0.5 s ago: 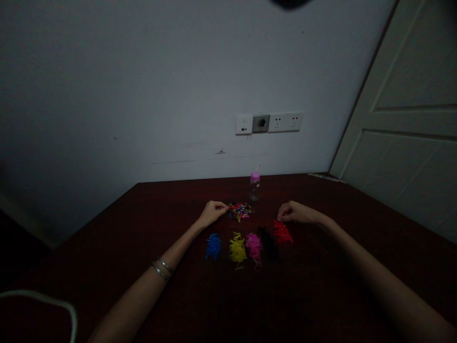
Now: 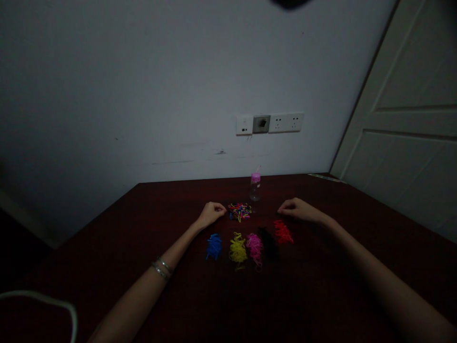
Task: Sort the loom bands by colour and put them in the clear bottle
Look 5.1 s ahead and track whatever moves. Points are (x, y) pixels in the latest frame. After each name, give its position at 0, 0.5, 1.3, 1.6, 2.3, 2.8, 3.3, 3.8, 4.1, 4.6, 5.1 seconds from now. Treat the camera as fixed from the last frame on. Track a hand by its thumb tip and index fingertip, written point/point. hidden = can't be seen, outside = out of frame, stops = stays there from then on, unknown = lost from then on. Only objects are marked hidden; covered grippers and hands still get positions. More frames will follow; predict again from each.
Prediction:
blue loom band: (231, 216) (231, 218) (225, 213) (217, 232) hidden hidden hidden hidden hidden hidden hidden
yellow loom band: hidden hidden (239, 219) (239, 219) (239, 219) (239, 219) (239, 221) (241, 219) (236, 231) hidden hidden
left hand: (225, 212)/(226, 213) (231, 219)/(230, 218) (224, 212)/(226, 213) (215, 231)/(217, 232) (212, 216)/(210, 219) (208, 213)/(207, 217) (210, 214)/(209, 217) (210, 214)/(209, 218) (210, 214)/(209, 218) (210, 215)/(209, 218) (216, 219)/(217, 220)
right hand: (279, 212)/(278, 214) (277, 213)/(277, 216) (276, 214)/(276, 218) (276, 215)/(276, 217) (273, 212)/(271, 213) (243, 223)/(243, 221) (241, 221)/(241, 221) (244, 219)/(244, 220) (242, 230)/(239, 232) (254, 219)/(252, 220) (279, 210)/(277, 211)

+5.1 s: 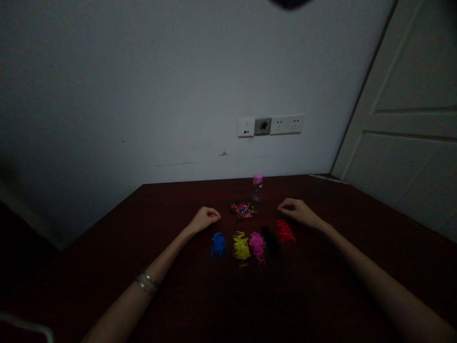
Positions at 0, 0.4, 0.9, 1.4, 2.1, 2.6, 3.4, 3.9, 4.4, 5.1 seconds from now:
black loom band: hidden hidden (237, 222) (248, 220) (266, 219) (264, 228) hidden hidden hidden hidden
black loom band: hidden hidden hidden hidden hidden hidden hidden (230, 210) (251, 220) (263, 223)
left hand: (219, 218)/(221, 219) (236, 222)/(236, 221) (235, 222)/(237, 223) (246, 220)/(247, 222) (239, 212)/(238, 214) (226, 209)/(226, 211) (229, 212)/(231, 210) (228, 211)/(229, 212) (249, 220)/(250, 222) (246, 220)/(245, 222)
right hand: (281, 210)/(279, 211) (279, 213)/(277, 214) (277, 215)/(275, 216) (263, 224)/(257, 217) (269, 218)/(267, 219) (267, 228)/(267, 227) (269, 221)/(269, 224) (269, 220)/(268, 223) (262, 226)/(257, 219) (265, 223)/(265, 224)

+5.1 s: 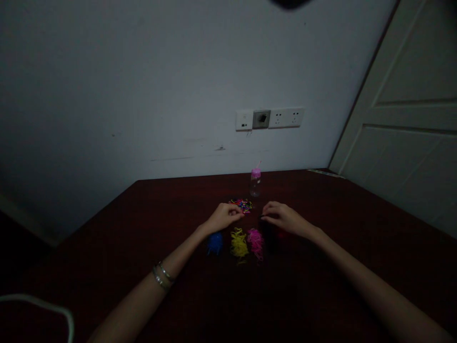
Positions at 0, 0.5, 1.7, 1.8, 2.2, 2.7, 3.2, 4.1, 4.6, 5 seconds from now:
pink loom band: hidden hidden (248, 211) (247, 211) (251, 209) (253, 223) hidden hidden hidden hidden
black loom band: hidden hidden hidden hidden hidden hidden hidden hidden (227, 205) (236, 201)
left hand: (243, 216)/(243, 218) (226, 207)/(225, 209) (225, 208)/(224, 210) (225, 208)/(224, 210) (225, 208)/(224, 211) (225, 209)/(224, 211) (224, 208)/(224, 209) (227, 209)/(228, 209) (226, 205)/(227, 207) (234, 201)/(235, 204)
right hand: (263, 219)/(262, 220) (265, 220)/(262, 218) (251, 212)/(250, 212) (251, 212)/(250, 212) (253, 209)/(253, 209) (256, 223)/(256, 225) (256, 217)/(254, 218) (261, 207)/(259, 209) (261, 208)/(259, 209) (255, 206)/(249, 200)

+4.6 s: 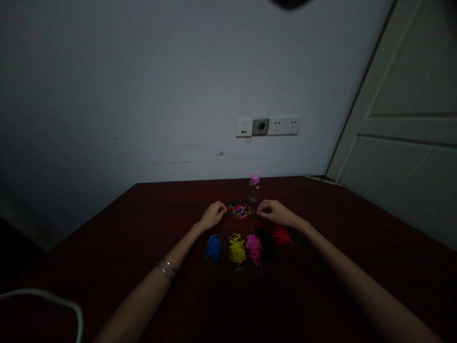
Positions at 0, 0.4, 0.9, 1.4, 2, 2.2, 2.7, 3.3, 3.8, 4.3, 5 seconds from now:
black loom band: (226, 210) (235, 206) (245, 212) (258, 225) hidden hidden hidden hidden hidden hidden hidden
pink loom band: hidden hidden hidden hidden hidden hidden hidden (236, 201) (248, 209) (252, 218) (252, 229)
left hand: (225, 210)/(226, 212) (234, 206)/(234, 209) (241, 211)/(244, 213) (230, 206)/(231, 207) (223, 210)/(224, 209) (226, 209)/(226, 208) (228, 207)/(228, 208) (235, 200)/(236, 201) (245, 208)/(248, 209) (238, 211)/(240, 210) (226, 211)/(227, 208)
right hand: (260, 214)/(258, 215) (254, 212)/(248, 205) (250, 215)/(248, 215) (260, 225)/(259, 227) (261, 217)/(259, 218) (262, 216)/(260, 217) (262, 216)/(260, 218) (255, 213)/(252, 212) (251, 211)/(250, 212) (253, 219)/(252, 221) (256, 227)/(253, 228)

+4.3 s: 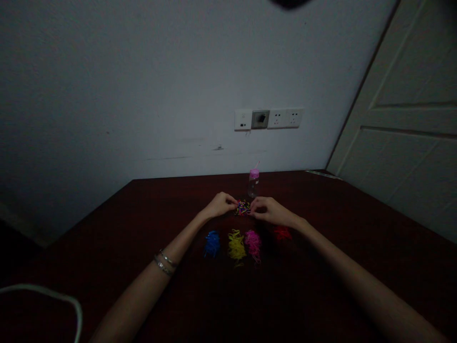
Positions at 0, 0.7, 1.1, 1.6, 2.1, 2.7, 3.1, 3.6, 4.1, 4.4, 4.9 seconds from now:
pink loom band: (251, 213) (251, 224) hidden hidden hidden hidden hidden hidden hidden hidden hidden
red loom band: hidden hidden hidden hidden (243, 206) (249, 211) (269, 210) hidden hidden hidden hidden
red loom band: hidden hidden hidden hidden hidden hidden hidden hidden hidden (229, 206) (246, 209)
left hand: (236, 207)/(239, 206) (224, 206)/(225, 204) (226, 206)/(227, 205) (225, 205)/(225, 207) (241, 206)/(243, 208) (247, 211)/(249, 213) (233, 203)/(235, 203) (226, 204)/(229, 203) (227, 208)/(228, 208) (226, 207)/(227, 208) (246, 211)/(247, 211)
right hand: (252, 214)/(251, 216) (255, 223)/(253, 224) (256, 218)/(254, 220) (256, 215)/(254, 218) (254, 210)/(248, 201) (253, 211)/(252, 212) (269, 209)/(269, 211) (275, 208)/(273, 208) (274, 204)/(273, 206) (274, 205)/(272, 206) (260, 209)/(256, 208)

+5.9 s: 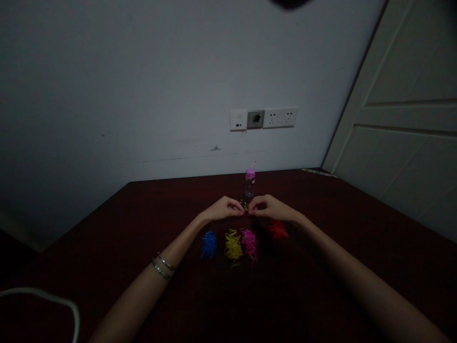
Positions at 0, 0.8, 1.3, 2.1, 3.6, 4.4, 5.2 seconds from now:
red loom band: (246, 213) (272, 212) hidden hidden hidden hidden hidden
left hand: (242, 215)/(245, 214) (231, 208)/(232, 209) (230, 213)/(231, 213) (229, 208)/(229, 210) (211, 207)/(212, 209) (211, 209)/(212, 211) (214, 207)/(215, 208)
right hand: (252, 214)/(250, 214) (276, 209)/(272, 211) (272, 208)/(268, 210) (271, 209)/(267, 211) (244, 218)/(246, 216) (247, 215)/(246, 217) (246, 209)/(246, 210)

